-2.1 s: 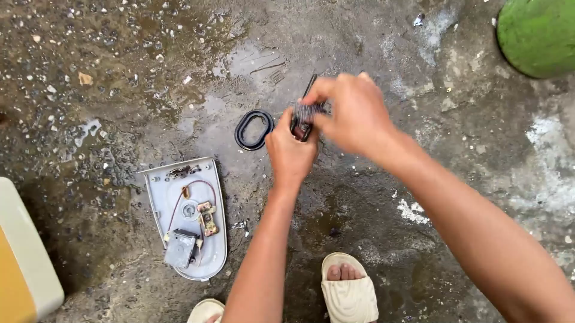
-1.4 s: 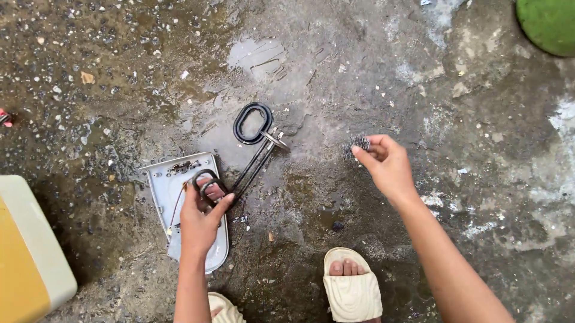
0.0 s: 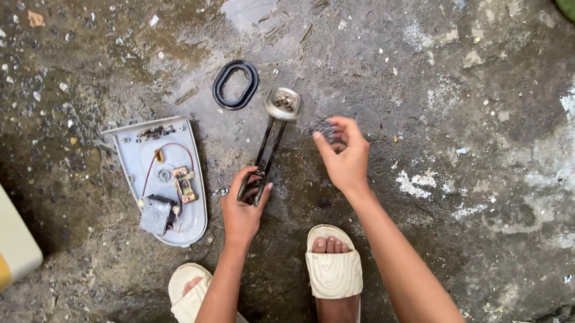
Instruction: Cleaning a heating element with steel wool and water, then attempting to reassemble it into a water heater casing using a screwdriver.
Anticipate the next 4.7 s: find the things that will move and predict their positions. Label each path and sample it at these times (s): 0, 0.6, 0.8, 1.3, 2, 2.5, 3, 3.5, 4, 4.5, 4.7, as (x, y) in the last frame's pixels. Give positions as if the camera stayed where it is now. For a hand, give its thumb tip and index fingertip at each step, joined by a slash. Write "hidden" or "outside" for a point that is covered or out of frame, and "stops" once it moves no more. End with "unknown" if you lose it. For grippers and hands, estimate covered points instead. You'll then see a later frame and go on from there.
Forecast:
metal heating element with oval flange: (271, 142) (292, 140) (292, 130) (274, 89) (283, 85) (283, 79) (279, 78) (274, 71) (277, 76) (277, 82) (263, 79)
steel wool scrubber: (324, 132) (311, 103) (301, 84) (343, 73) (334, 78) (342, 68) (334, 75) (316, 96) (332, 83) (331, 84) (336, 81)
left hand: (269, 184)/(256, 166) (267, 198)/(279, 175) (279, 160)/(253, 125) (311, 85)/(286, 69) (314, 89)/(307, 66) (311, 86)/(305, 61) (306, 83)/(302, 56) (309, 80)/(307, 52) (307, 90)/(305, 54) (297, 98)/(304, 70) (302, 85)/(280, 61)
right hand: (318, 136)/(329, 122) (313, 105)/(312, 95) (302, 87)/(293, 75) (331, 86)/(364, 41) (319, 74)/(322, 60) (321, 58)/(323, 57) (319, 68)/(321, 59) (297, 91)/(295, 86) (317, 73)/(314, 72) (319, 77)/(316, 73) (322, 75)/(322, 68)

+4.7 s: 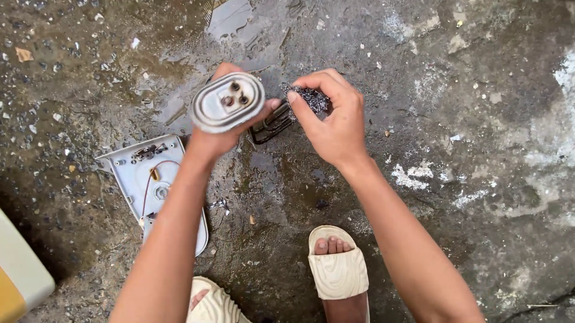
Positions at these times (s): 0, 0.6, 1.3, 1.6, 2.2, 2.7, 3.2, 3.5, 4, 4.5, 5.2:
metal heating element with oval flange: (235, 105) (231, 113) (233, 80) (228, 77) (238, 81) (229, 82) (226, 86) (225, 78) (233, 82) (233, 86) (232, 89)
steel wool scrubber: (310, 100) (283, 101) (272, 109) (277, 108) (302, 99) (275, 109) (278, 98) (272, 102) (277, 83) (274, 94) (272, 82)
left hand: (277, 106)/(252, 84) (257, 125)/(251, 91) (285, 97)/(280, 64) (286, 96)/(280, 65) (287, 94)/(279, 64) (282, 96)/(274, 70) (282, 96)/(274, 72) (279, 98)/(271, 78) (277, 98)/(269, 81) (275, 97)/(266, 81) (271, 98)/(263, 85)
right hand: (295, 95)/(294, 88) (269, 107)/(262, 80) (253, 102)/(253, 91) (257, 97)/(260, 96) (279, 94)/(277, 87) (259, 100)/(258, 95) (264, 85)/(260, 84) (256, 89)/(252, 92) (259, 76)/(259, 72) (261, 86)/(259, 86) (260, 71)/(263, 78)

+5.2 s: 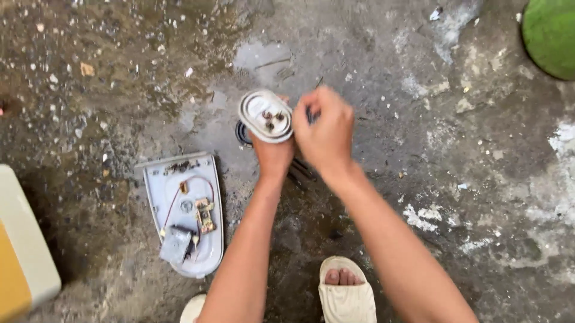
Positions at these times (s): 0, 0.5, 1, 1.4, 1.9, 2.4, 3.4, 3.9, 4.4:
metal heating element with oval flange: (268, 118) (279, 117) (284, 121) (282, 125) (283, 126) (282, 129) (302, 141) (291, 150) (291, 163)
steel wool scrubber: (312, 115) (331, 121) (315, 138) (319, 120) (314, 128) (317, 123) (346, 98) (341, 132) (309, 177)
left hand: (302, 129)/(295, 118) (302, 117)/(272, 102) (297, 120)/(279, 101) (297, 128)/(279, 106) (301, 132)/(280, 106) (306, 122)/(282, 110) (311, 151)/(306, 120) (303, 150)/(293, 133) (316, 147)/(309, 146)
right hand: (302, 105)/(305, 111) (336, 107)/(330, 105) (302, 135)/(306, 120) (308, 114)/(311, 100) (305, 136)/(305, 117) (307, 123)/(303, 116) (332, 100)/(332, 91) (333, 143)/(337, 122) (306, 176)/(300, 167)

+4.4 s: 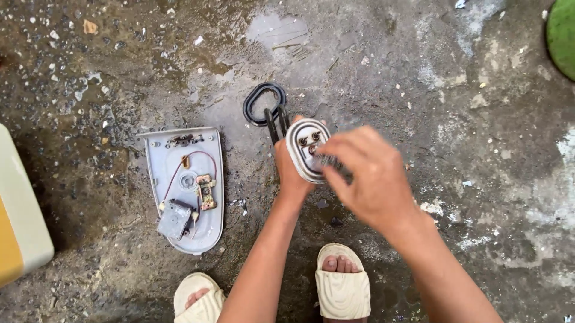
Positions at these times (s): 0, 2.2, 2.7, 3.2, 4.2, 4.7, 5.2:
metal heating element with oval flange: (304, 148) (272, 97) (280, 106) (283, 115) (281, 115) (298, 108) (318, 46)
steel wool scrubber: (327, 162) hidden hidden hidden (382, 165) stops
broken green plastic bucket: (562, 38) hidden outside outside stops
left hand: (331, 135)/(325, 133) (303, 99)/(301, 96) (315, 106)/(313, 99) (322, 116)/(320, 105) (308, 106)/(301, 93) (313, 92)/(304, 75) (337, 40)/(329, 14)

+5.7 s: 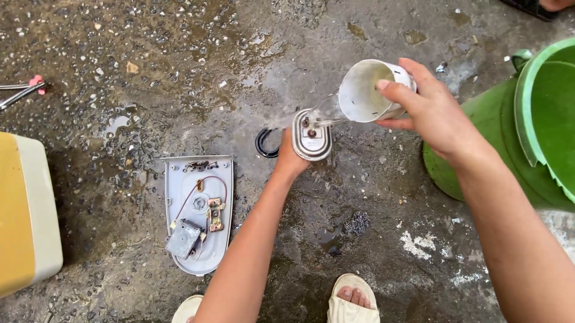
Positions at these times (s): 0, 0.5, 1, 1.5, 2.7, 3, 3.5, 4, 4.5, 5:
metal heating element with oval flange: (312, 135) (307, 153) (313, 153) (309, 136) (316, 156) outside (524, 186) (572, 164) outside (372, 165)
white plastic cup: (376, 91) (365, 99) (365, 93) (361, 99) (396, 163) stops
black oval rubber gasket: (270, 142) (270, 142) (270, 142) (270, 142) (270, 142) (270, 142) (270, 142) (268, 163) (273, 161) (298, 171)
left hand: (326, 126)/(325, 120) (311, 120)/(321, 125) (323, 131)/(331, 134) (318, 112)/(328, 113) (332, 137)/(332, 133) outside/(556, 92) (240, 183)/(234, 159) (265, 177)/(249, 162) (269, 173)/(256, 151) (282, 173)/(284, 157)
right hand: (386, 85)/(400, 62) (368, 97)/(393, 60) (365, 97)/(392, 53) (357, 101)/(390, 60) (332, 214)/(363, 155) (558, 160)/(569, 152) (486, 176)/(481, 180) (490, 155)/(489, 154) outside (369, 180)/(374, 183)

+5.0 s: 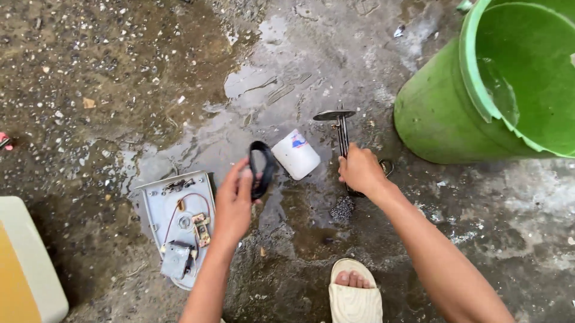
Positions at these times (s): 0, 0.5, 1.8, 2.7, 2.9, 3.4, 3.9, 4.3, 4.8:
metal heating element with oval flange: (344, 144) (339, 164) stops
steel wool scrubber: (341, 209) (341, 209) (341, 209) (341, 209) (341, 209) (335, 221) (316, 219) (295, 231) hidden
white plastic cup: (296, 154) (296, 154) (295, 159) (295, 166) stops
black oval rubber gasket: (261, 170) (523, 89) outside (231, 192) (237, 189) (237, 208) (193, 250) stops
left hand: (248, 174)/(250, 157) (339, 139)/(339, 129) (295, 157)/(288, 128) (233, 190)/(237, 188) (243, 192)/(241, 190) (253, 206)/(249, 208) (207, 264)/(207, 260) (149, 291)/(142, 276) (170, 295)/(167, 293)
right hand: (344, 159)/(350, 161) (545, 65)/(516, 70) outside (328, 174)/(330, 164) (342, 204)/(345, 189) (349, 218)/(346, 210) (332, 201)/(331, 200) (320, 211)/(315, 212) (304, 237)/(297, 228)

